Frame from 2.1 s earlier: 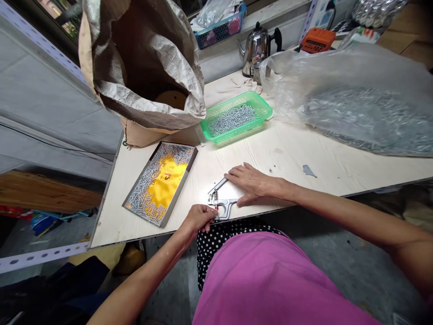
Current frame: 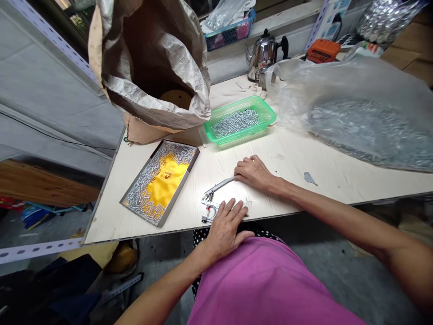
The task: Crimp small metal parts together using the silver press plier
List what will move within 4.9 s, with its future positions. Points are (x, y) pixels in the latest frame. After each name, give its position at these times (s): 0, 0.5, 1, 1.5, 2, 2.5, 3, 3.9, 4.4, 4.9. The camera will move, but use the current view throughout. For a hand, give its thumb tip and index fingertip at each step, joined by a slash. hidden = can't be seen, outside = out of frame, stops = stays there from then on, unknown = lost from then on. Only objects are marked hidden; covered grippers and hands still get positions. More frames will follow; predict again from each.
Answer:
silver press plier: (216, 200) (221, 188) (220, 204) stops
left hand: (255, 236)/(250, 210) (255, 232)/(247, 209) (185, 179)/(190, 176) (188, 156)/(186, 148) (166, 180)/(163, 169) (154, 186)/(153, 176) (158, 177)/(161, 179) (153, 179)/(154, 180) (156, 177)/(158, 182) (160, 183)/(164, 178)
right hand: (235, 177)/(237, 178) (206, 216)/(209, 216) (215, 116)/(213, 117) (220, 176)/(216, 175) (227, 178)/(224, 178) (231, 185)/(229, 183) (231, 191)/(229, 191) (147, 175)/(150, 178) (157, 172)/(156, 174) (172, 175)/(174, 179)

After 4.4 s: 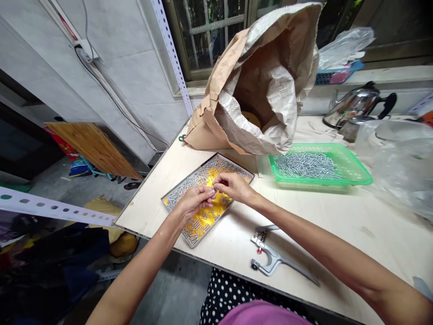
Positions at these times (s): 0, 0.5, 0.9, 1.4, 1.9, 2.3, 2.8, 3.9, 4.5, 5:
left hand: (217, 193)/(213, 196) (210, 197)/(213, 192) (218, 200)/(219, 201) (217, 186)/(216, 187) (198, 194)/(201, 189) (184, 202)/(183, 191) (182, 203)/(181, 190) (198, 206)/(199, 198) (182, 206)/(184, 203) (192, 202)/(196, 205)
right hand: (217, 186)/(215, 188) (222, 192)/(222, 196) (223, 187)/(221, 188) (215, 180)/(215, 183) (213, 190)/(213, 193) (197, 222)/(197, 220) (192, 226)/(191, 226) (202, 199)/(201, 200) (198, 213)/(198, 219) (195, 206)/(193, 207)

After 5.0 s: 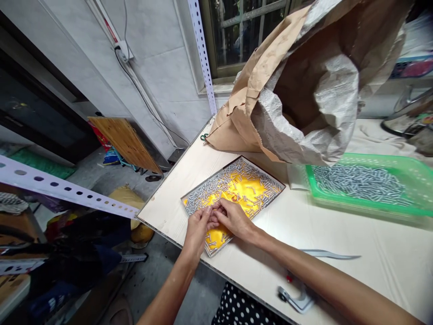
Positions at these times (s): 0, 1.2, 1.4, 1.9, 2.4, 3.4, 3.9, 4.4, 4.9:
left hand: (215, 208)/(217, 211) (220, 212)/(219, 209) (222, 217)/(219, 216) (212, 207)/(211, 209) (198, 205)/(199, 204) (214, 210)/(215, 210) (213, 205)/(210, 202) (214, 209)/(211, 208) (211, 205)/(206, 205)
right hand: (216, 211)/(214, 212) (216, 207)/(215, 207) (218, 212)/(216, 214) (218, 206)/(216, 208) (222, 202)/(222, 204) (227, 194)/(226, 197) (219, 203)/(218, 207) (224, 210)/(227, 215) (233, 190)/(233, 194)

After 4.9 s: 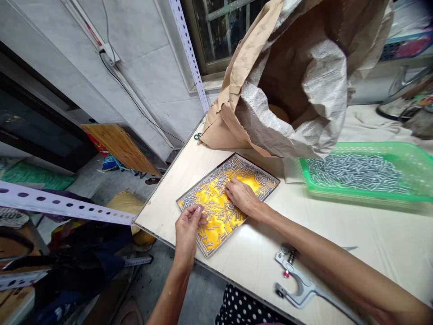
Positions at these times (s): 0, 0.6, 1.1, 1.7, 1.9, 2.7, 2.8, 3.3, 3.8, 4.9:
silver press plier: (306, 283) (306, 283) (306, 283) (306, 283) (314, 279) (310, 277) (310, 277) (310, 280) (306, 277) (304, 281)
small metal pin: (202, 209) (202, 213) (189, 220) (284, 271) (294, 281) (302, 299) (302, 300) (302, 302) (300, 298) (293, 296)
left hand: (203, 207)/(200, 207) (207, 213)/(202, 210) (194, 221)/(190, 216) (291, 278)/(283, 272) (302, 286)/(289, 287) (316, 309)/(292, 305) (318, 312)/(293, 306) (319, 315)/(293, 307) (319, 312)/(294, 303) (311, 302)/(287, 298)
right hand: (227, 190)/(227, 193) (213, 201)/(209, 203) (219, 194)/(216, 196) (392, 309)/(369, 295) outside outside/(361, 317) outside/(361, 318) (358, 323)/(350, 261) (348, 321)/(334, 264) (356, 313)/(349, 321)

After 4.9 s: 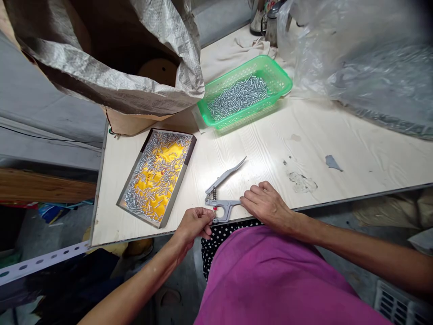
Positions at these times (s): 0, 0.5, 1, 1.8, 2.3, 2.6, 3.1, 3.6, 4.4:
silver press plier: (226, 200) (226, 199) (226, 199) (240, 193) (239, 191) (236, 188) (216, 198) (219, 182) (222, 189)
left hand: (222, 211)/(215, 218) (225, 212)/(216, 219) (225, 213)/(215, 219) (238, 207)/(241, 180) (245, 195)/(238, 196) (243, 194)/(237, 186) (272, 229)/(265, 203) (270, 233)/(259, 207) (267, 220)/(270, 194)
right hand: (245, 200)/(246, 206) (241, 207)/(233, 181) (244, 202)/(229, 175) (258, 207)/(246, 182) (247, 192)/(250, 193) (245, 193)/(241, 182) (231, 166)/(231, 162) (207, 221)/(212, 219) outside

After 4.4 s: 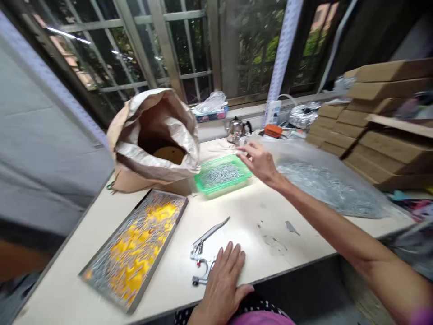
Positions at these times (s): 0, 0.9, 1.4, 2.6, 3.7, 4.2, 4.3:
silver press plier: (206, 255) (199, 262) (202, 258) (208, 259) (210, 266) (218, 263) (219, 261)
small metal pin: hidden hidden (171, 257) (197, 277) (198, 287) hidden hidden
left hand: (249, 290)/(247, 254) (144, 236)/(146, 241) (171, 258)/(170, 259) (202, 279)/(195, 285) (202, 286)/(196, 296) (220, 273)/(220, 251) (221, 271)/(221, 244)
right hand: (240, 155)/(238, 152) (211, 265)/(204, 266) (212, 263)/(208, 264) (222, 259)/(217, 255) (226, 273)/(213, 246) (227, 272)/(213, 242) (231, 272)/(219, 239)

